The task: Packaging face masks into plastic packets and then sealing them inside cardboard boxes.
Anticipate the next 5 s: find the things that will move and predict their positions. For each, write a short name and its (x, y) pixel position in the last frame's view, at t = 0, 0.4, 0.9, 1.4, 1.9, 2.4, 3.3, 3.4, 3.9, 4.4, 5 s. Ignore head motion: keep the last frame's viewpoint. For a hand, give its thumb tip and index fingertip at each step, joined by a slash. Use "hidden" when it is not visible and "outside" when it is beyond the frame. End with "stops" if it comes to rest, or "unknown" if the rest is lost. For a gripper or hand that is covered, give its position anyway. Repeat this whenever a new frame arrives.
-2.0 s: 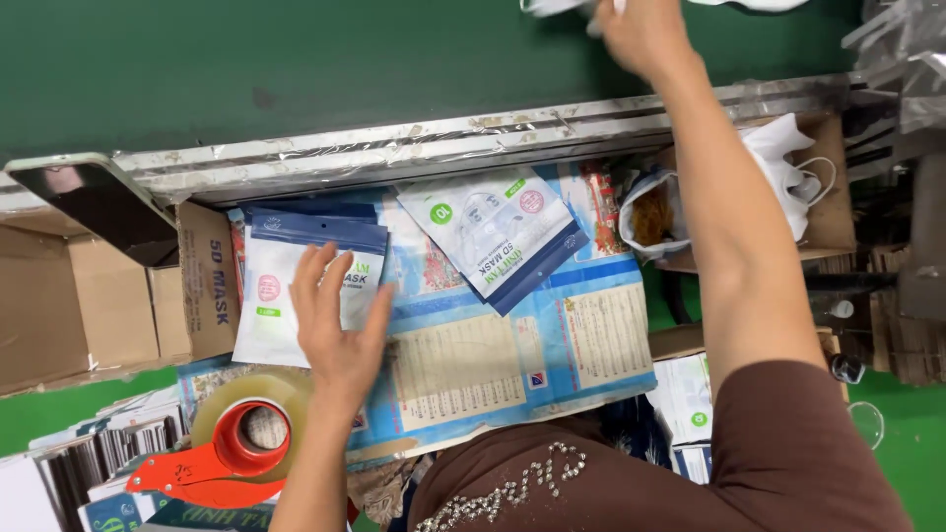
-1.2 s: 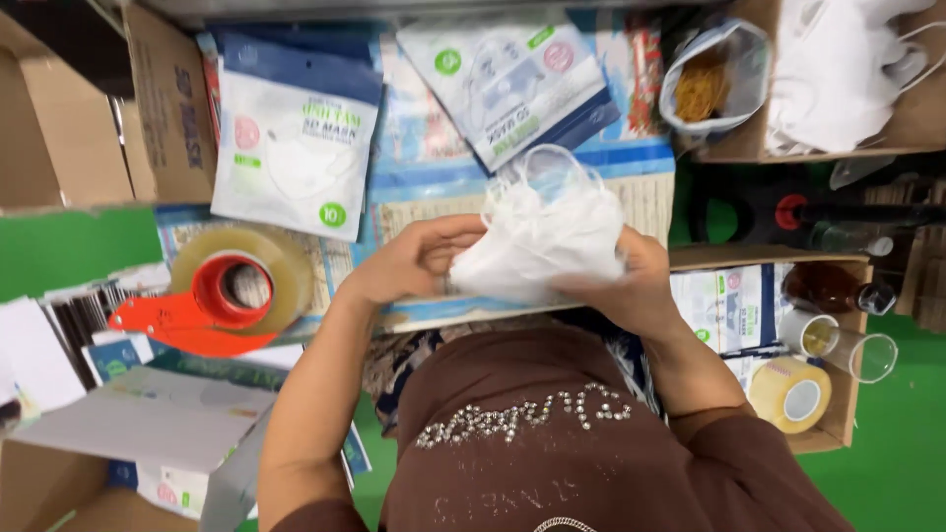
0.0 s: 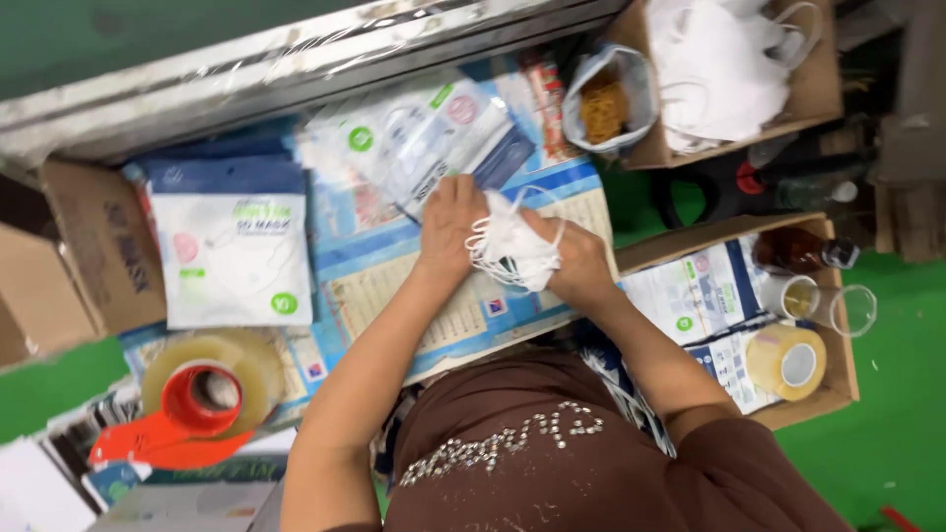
stack of white face masks: (516, 244) (574, 203) (554, 211) hidden hidden hidden hidden hidden hidden hidden hidden
white and navy mask packet: (436, 148) (427, 154) (405, 193) (431, 278) (477, 340) (445, 321) (211, 247) (212, 245) (172, 231) (146, 286) (146, 286)
white printed cardboard box: (192, 505) (192, 505) (192, 505) (192, 505) (192, 505) (192, 505) (192, 505) (192, 505) (192, 505) (192, 505) outside
left hand: (486, 215)/(478, 210) (472, 209)/(468, 205) (462, 255)/(458, 240) (485, 321)/(464, 302) (463, 341)/(421, 290) (444, 317)/(439, 311) (233, 236)/(132, 216) (235, 235)/(140, 214) (229, 201)/(156, 174) outside outside
right hand: (523, 257)/(528, 216) (531, 231)/(531, 204) (501, 239)/(497, 217) (473, 309)/(462, 266) (502, 328)/(491, 319) (480, 301)/(482, 300) (273, 196)/(277, 172) (278, 202)/(280, 168) (263, 232)/(252, 165) (333, 372)/(312, 362) outside

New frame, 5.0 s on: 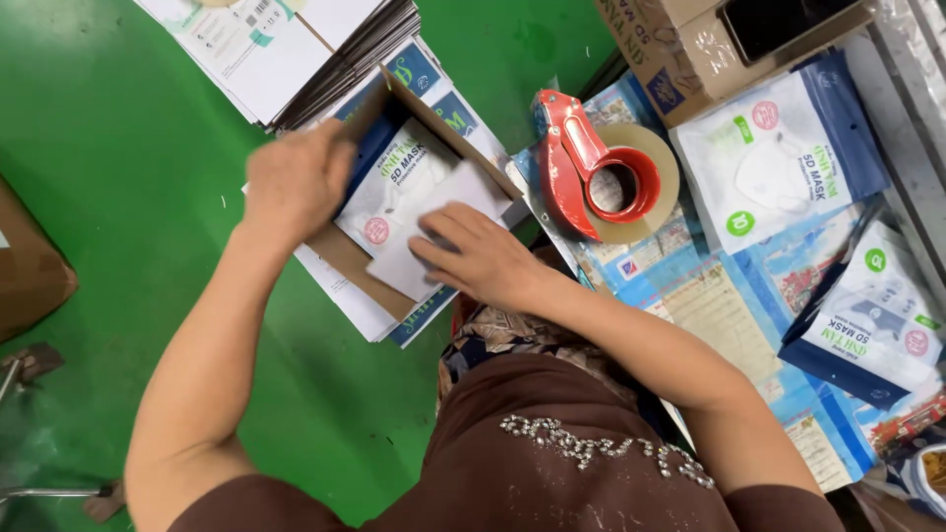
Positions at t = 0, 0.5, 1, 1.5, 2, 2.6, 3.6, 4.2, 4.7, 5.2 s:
white printed cardboard box: (406, 195) (411, 218) (411, 219) (439, 221) (450, 252) (468, 257) (461, 238) (445, 237) (395, 191) hidden
red tape dispenser with clear tape: (603, 177) (603, 177) (603, 177) (643, 184) (471, 265) (492, 289) (478, 275) (547, 318) (624, 223) (622, 231)
left hand: (350, 149)/(339, 130) (408, 252)/(395, 183) (411, 142)/(370, 127) (400, 145)/(364, 180) (421, 173)/(391, 201) (407, 223)/(424, 225) (438, 206)/(409, 195) (408, 211)/(390, 210) (310, 215)/(344, 224) outside
right hand: (431, 280)/(413, 243) (505, 144)/(496, 120) (442, 222)/(433, 189) (606, 243)/(648, 198) (533, 300)/(520, 260) (558, 333)/(545, 281) (483, 285)/(506, 236) (526, 335)/(552, 281) (618, 292)/(653, 223) (590, 301)/(617, 243)

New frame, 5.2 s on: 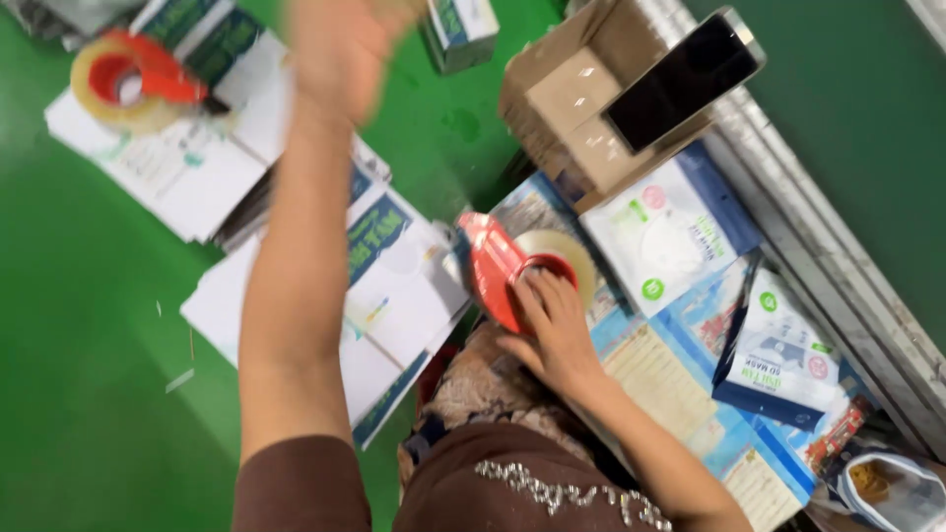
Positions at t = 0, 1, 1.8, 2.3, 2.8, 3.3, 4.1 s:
red tape dispenser with clear tape: (520, 273) (582, 260) stops
stack of white face masks: hidden outside outside (673, 387) (657, 438) (760, 467) (754, 461)
white and navy mask packet: (779, 347) (779, 347) (779, 347) (779, 347) (779, 347) (779, 347) (750, 339)
left hand: outside/(418, 11) (725, 347)/(742, 296) (725, 327)/(734, 274) (630, 396)/(648, 372) (637, 451)/(668, 433) (731, 407)/(758, 402) (697, 391)/(716, 389)
right hand: (507, 341)/(520, 284) (893, 259)/outside outside (648, 425)/(673, 395) (623, 440)/(668, 420) (699, 440)/(710, 426) (713, 435)/(714, 423)

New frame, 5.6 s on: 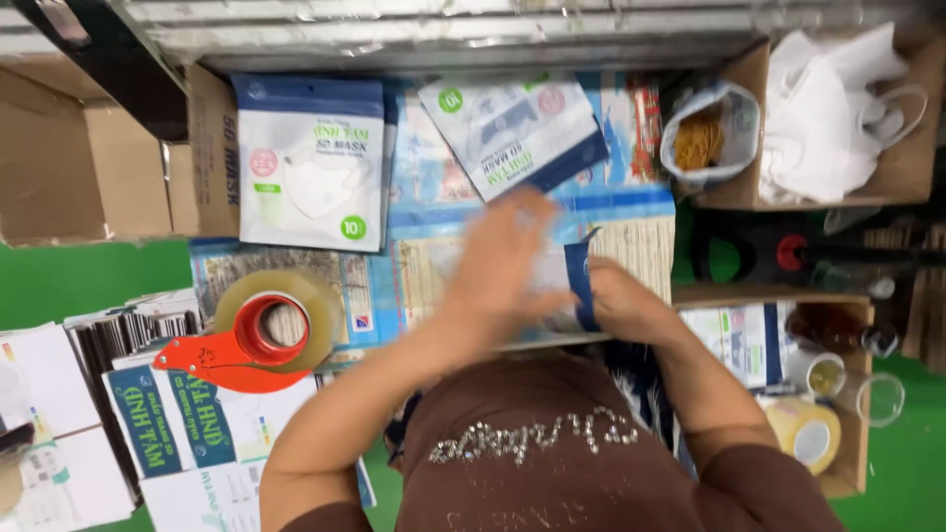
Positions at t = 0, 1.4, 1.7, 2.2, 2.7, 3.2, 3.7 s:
white and navy mask packet: (535, 284) (433, 212) (300, 168) (300, 141) stops
white and navy mask packet: (514, 133) (514, 133) (514, 133) (514, 133) (516, 103) (526, 120) (526, 120)
left hand: (568, 291)/(559, 221) (397, 201)/(377, 194) (290, 165)/(238, 134) (463, 188)/(439, 132) (519, 152)/(489, 74) (538, 169)/(501, 81) (556, 181)/(513, 83)
right hand: (553, 299)/(550, 280) (566, 254)/(555, 248) (521, 276)/(515, 264) outside outside outside outside

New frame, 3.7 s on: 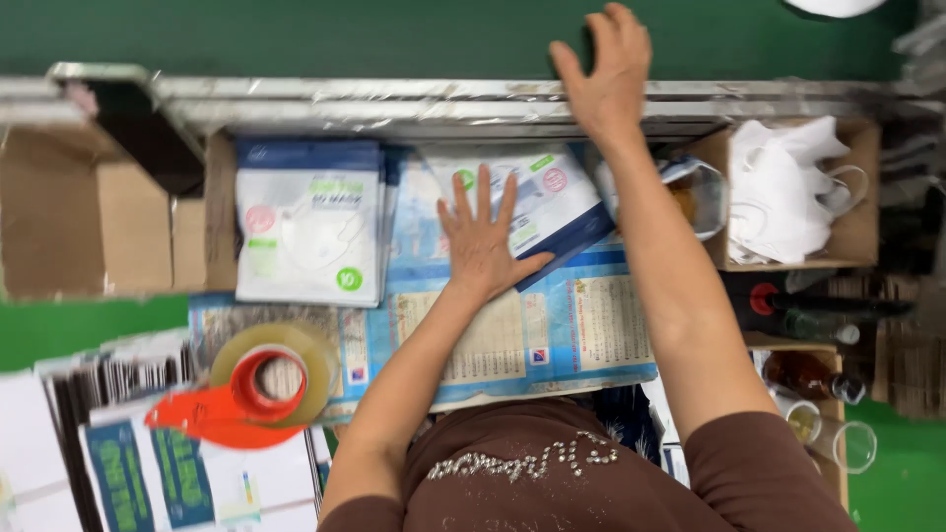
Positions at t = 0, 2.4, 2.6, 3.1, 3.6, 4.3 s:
stack of white face masks: (835, 6) hidden outside (512, 323) (511, 346) (562, 423)
left hand: (547, 264)/(508, 179) (455, 242)/(436, 221) (463, 240)/(435, 217) (498, 340)/(488, 307) (488, 403)/(495, 329) (526, 398)/(560, 373)

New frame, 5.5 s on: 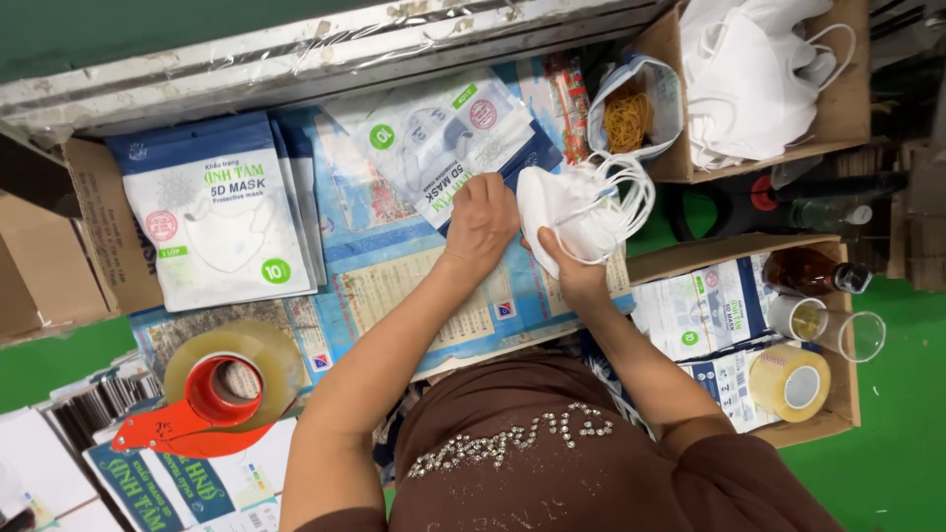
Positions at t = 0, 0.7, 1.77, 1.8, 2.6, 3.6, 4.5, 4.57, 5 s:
stack of white face masks: (579, 211) (573, 190) hidden hidden hidden hidden hidden hidden hidden
white and navy mask packet: (451, 151) (445, 159) (477, 255) (481, 266) (485, 326) (468, 297) (213, 220) (210, 214) (206, 214)
left hand: (497, 206)/(491, 201) (491, 212)/(493, 194) (526, 308)/(512, 284) (532, 316)/(516, 284) (510, 342)/(512, 295) (462, 274)/(453, 264) (213, 240)/(148, 218) (207, 235)/(162, 214) (406, 232)/(395, 221)
right hand: (542, 235)/(540, 218) (540, 226)/(532, 201) (513, 275)/(506, 252) (511, 279)/(507, 253) (498, 292)/(509, 243) (525, 310)/(530, 307) (470, 295)/(458, 271) (472, 285)/(461, 263) (404, 13)/outside

